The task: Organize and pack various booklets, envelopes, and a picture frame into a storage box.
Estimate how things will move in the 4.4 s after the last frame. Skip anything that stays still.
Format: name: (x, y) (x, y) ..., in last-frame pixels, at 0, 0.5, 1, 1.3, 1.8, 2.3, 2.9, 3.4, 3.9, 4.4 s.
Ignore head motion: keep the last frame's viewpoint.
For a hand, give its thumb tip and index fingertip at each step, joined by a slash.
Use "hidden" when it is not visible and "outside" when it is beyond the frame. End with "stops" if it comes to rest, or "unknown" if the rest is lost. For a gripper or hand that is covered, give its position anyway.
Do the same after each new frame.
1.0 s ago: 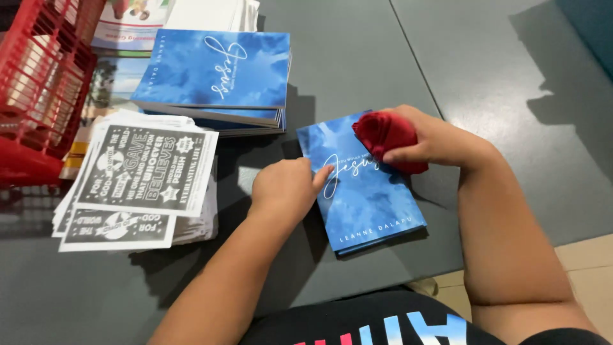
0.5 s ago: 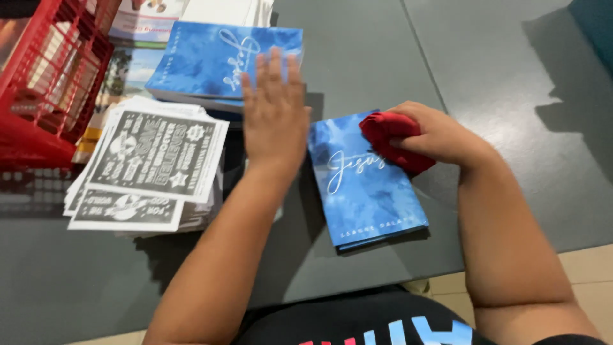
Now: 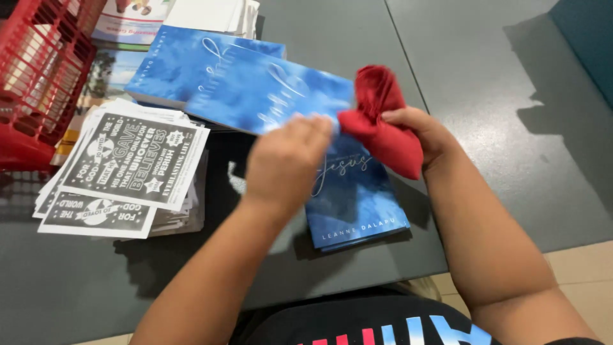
red cloth: (381, 123) (422, 132) (283, 193) (475, 78) (367, 201) (385, 166) (385, 166) (385, 166) (392, 116) (333, 164)
blue Jesus booklet: (271, 93) (349, 125) (338, 115) (380, 175) (343, 191) (303, 133) (327, 184) (336, 176) stops
blue Jesus booklet: (182, 65) (182, 65) (182, 65) (182, 65) (182, 65) (182, 65) (182, 65) (182, 65) (204, 91) (344, 171)
left hand: (311, 142)/(318, 120) (306, 137)/(295, 91) (297, 173)/(295, 139) (296, 191)/(325, 173) (277, 224)/(316, 212) (268, 169)/(246, 123) (291, 199)/(281, 199) (275, 141)/(262, 114) (261, 123)/(263, 109) (374, 255)/(379, 240)
right hand: (391, 116)/(370, 112) (423, 117)/(408, 109) (303, 183)/(275, 174) (469, 74)/(486, 51) (398, 200)/(355, 198) (385, 101)/(370, 90) (356, 159)/(345, 119) (382, 139)/(380, 92) (416, 112)/(401, 89) (372, 195)/(342, 159)

